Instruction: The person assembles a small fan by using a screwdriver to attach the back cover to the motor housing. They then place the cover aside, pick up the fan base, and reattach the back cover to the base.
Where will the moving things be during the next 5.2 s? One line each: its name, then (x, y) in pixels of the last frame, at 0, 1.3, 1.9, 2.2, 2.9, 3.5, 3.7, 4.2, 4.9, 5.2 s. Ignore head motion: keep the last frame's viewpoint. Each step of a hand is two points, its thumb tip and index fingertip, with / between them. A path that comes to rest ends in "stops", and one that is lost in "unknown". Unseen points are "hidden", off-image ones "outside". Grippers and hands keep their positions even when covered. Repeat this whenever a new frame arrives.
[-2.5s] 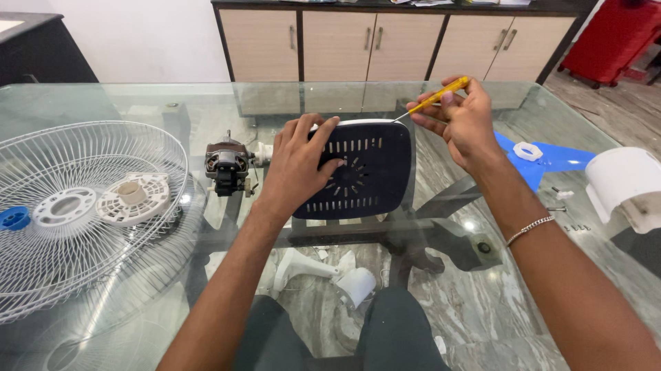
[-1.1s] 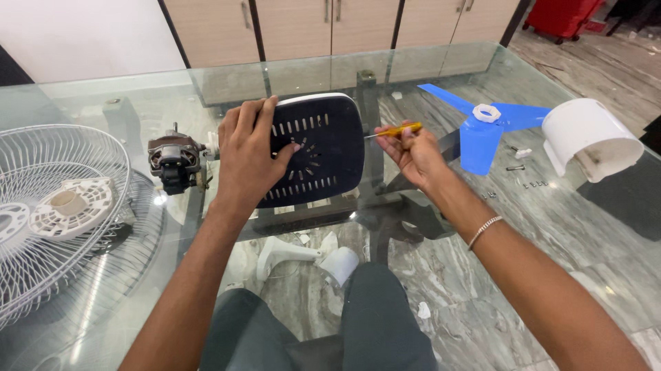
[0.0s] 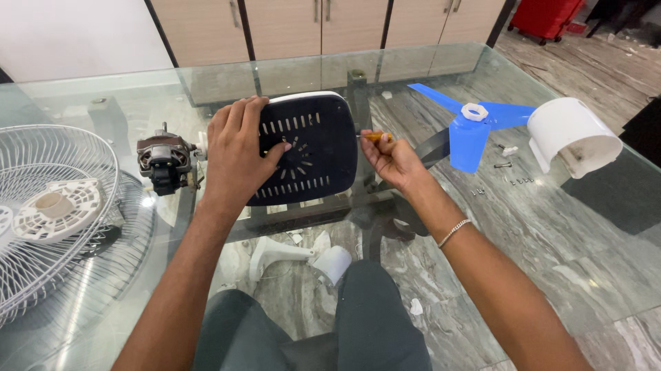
yellow screwdriver: (375, 136) (268, 64) (218, 64) (214, 63) (212, 61) (230, 87) (236, 62) (351, 98) (424, 200) (424, 208)
black vented base cover: (296, 150) (283, 155) (282, 152) (280, 152) (281, 152) (284, 152) (286, 152) stops
white fan base with stand: (302, 96) (240, 109) (241, 107) (236, 108) (240, 107) (247, 104) (261, 101) (273, 100) (280, 101) (280, 101)
left hand: (284, 148)/(264, 101) (234, 144)/(206, 121) (230, 144)/(209, 121) (228, 143)/(207, 122) (229, 143)/(207, 121) (231, 144)/(210, 120) (231, 146)/(212, 119) (231, 147)/(211, 122) (195, 126)/(198, 128) (179, 126)/(197, 132)
right hand: (376, 135)/(371, 131) (280, 60)/(264, 31) (232, 57)/(208, 37) (228, 55)/(204, 36) (223, 48)/(205, 37) (223, 67)/(225, 85) (236, 41)/(232, 54) (352, 75)/(346, 66) (407, 192)/(415, 176) (399, 185)/(416, 168)

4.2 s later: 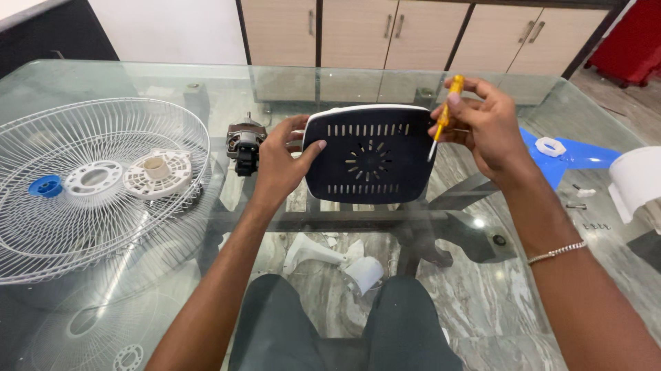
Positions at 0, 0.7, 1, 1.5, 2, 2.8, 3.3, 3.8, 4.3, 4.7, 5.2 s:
yellow screwdriver: (445, 115) (488, 229) (488, 237) (485, 233) stops
black vented base cover: (369, 157) (373, 159) (373, 159) (371, 158) (370, 166) (374, 174) (390, 164) (375, 206) (348, 217) (348, 205) (349, 201)
white fan base with stand: (368, 107) (375, 108) (375, 108) (375, 108) (378, 111) (398, 154) stops
left hand: (322, 143)/(309, 118) (298, 119)/(296, 121) (285, 117)/(295, 125) (310, 129)/(312, 120) (310, 132)/(305, 113) (327, 142)/(313, 114) (318, 142)/(325, 116) (297, 178)/(301, 166) (285, 186)/(268, 160) (281, 181)/(267, 160) (280, 176)/(276, 159)
right hand: (453, 94)/(446, 86) (473, 217)/(482, 203) (468, 208)/(486, 195) (425, 178)/(452, 144) (408, 178)/(443, 146) (423, 180)/(443, 157) (452, 173)/(473, 160) (432, 203)/(461, 199) (458, 199)/(464, 188) (428, 206)/(427, 186) (428, 204)/(411, 198)

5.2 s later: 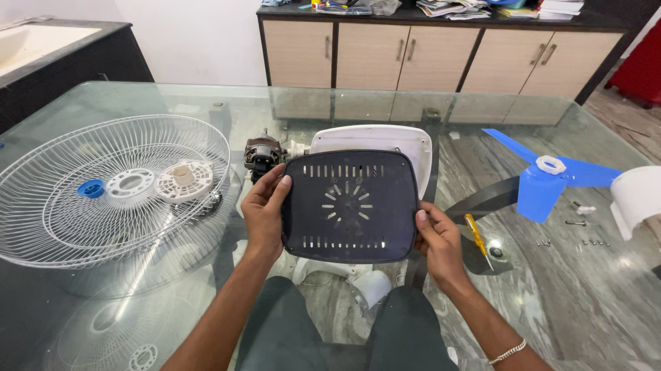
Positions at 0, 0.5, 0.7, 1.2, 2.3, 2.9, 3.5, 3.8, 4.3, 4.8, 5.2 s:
black vented base cover: (348, 205) (363, 204) (358, 184) (324, 152) (170, 155) (1, 157) (26, 173) (26, 176) (34, 174) stops
left hand: (286, 181)/(283, 166) (293, 179)/(303, 180) (282, 173)/(293, 173) (247, 168)/(257, 167) (82, 204)/(89, 201) outside outside outside outside (129, 134)/(95, 113) (260, 139)/(235, 117)
right hand: (421, 210)/(406, 205) (446, 196)/(429, 189) (454, 193)/(435, 190) (397, 173)/(389, 162) (266, 205)/(260, 210) (257, 206)/(252, 210) (260, 203)/(254, 207) (258, 203)/(253, 208) (253, 199)/(246, 204) (285, 146)/(272, 143) (359, 111)/(351, 100)

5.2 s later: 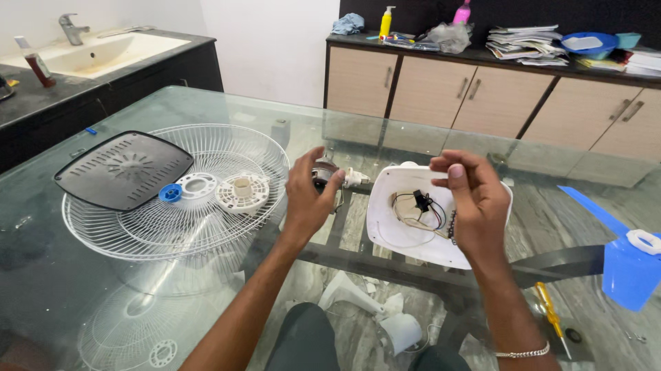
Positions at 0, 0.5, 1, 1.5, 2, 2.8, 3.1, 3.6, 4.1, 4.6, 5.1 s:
white fan base with stand: (428, 214) (428, 214) (437, 216) (429, 216) (435, 216) (437, 218) (444, 213) (436, 203) (431, 204) (437, 201) (424, 199)
left hand: (341, 173)/(321, 149) (337, 207)/(308, 173) (333, 185)/(311, 176) (335, 189)/(298, 169) (381, 195)/(372, 176) (375, 212)/(374, 188) (384, 212)/(382, 184) (404, 215)/(379, 181) (414, 213)/(373, 182) (391, 199)/(376, 176) (381, 192)/(366, 179)
right hand: (455, 167)/(445, 154) (489, 191)/(512, 175) (501, 211)/(489, 202) (490, 215)/(479, 204) (517, 235)/(496, 222) (503, 236)/(502, 216) (509, 241)/(511, 217) (504, 245)/(502, 218) (497, 246)/(496, 220) (503, 247)/(502, 221) (462, 256)/(467, 233)

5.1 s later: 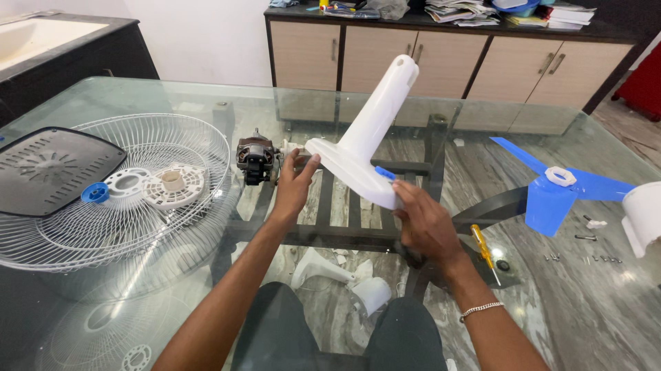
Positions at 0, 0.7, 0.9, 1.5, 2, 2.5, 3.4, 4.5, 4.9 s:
white fan base with stand: (356, 160) (350, 179) (350, 180) (349, 182) (342, 178) (345, 182) stops
left hand: (315, 159)/(301, 149) (318, 177)/(317, 168) (324, 179)/(322, 166) (348, 169)/(326, 143) (357, 156)/(331, 122) (322, 176)/(307, 154) (334, 189)/(310, 168) (345, 168)/(319, 143) (367, 167)/(338, 131)
right hand: (396, 210)/(395, 186) (357, 237)/(355, 215) (355, 236)/(358, 221) (391, 192)/(407, 169) (364, 216)/(370, 193) (385, 202)/(384, 184) (383, 208)/(396, 187) (433, 181)/(428, 182) (362, 227)/(373, 183)

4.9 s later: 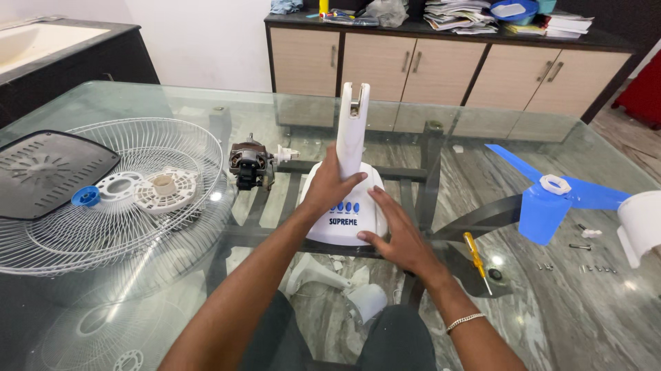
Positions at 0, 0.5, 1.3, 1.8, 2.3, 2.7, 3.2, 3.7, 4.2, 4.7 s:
white fan base with stand: (347, 191) (347, 191) (348, 183) (355, 178) (356, 180) (357, 180) (356, 179) (358, 178) (361, 175) (361, 164)
left hand: (365, 175)/(337, 139) (363, 177)/(338, 147) (365, 166)/(337, 149) (360, 161)/(346, 146) (338, 207)/(348, 182) (335, 207)/(343, 187) (333, 198)/(342, 185) (339, 196)/(345, 184) (346, 196)/(338, 176) (345, 170)/(336, 142)
right hand: (359, 237)/(371, 191) (350, 242)/(356, 202) (358, 244)/(362, 192) (365, 226)/(375, 186) (366, 228)/(378, 185) (368, 227)/(378, 186) (372, 220)/(386, 186) (374, 220)/(388, 185) (381, 208)/(399, 176) (404, 199)/(423, 168)

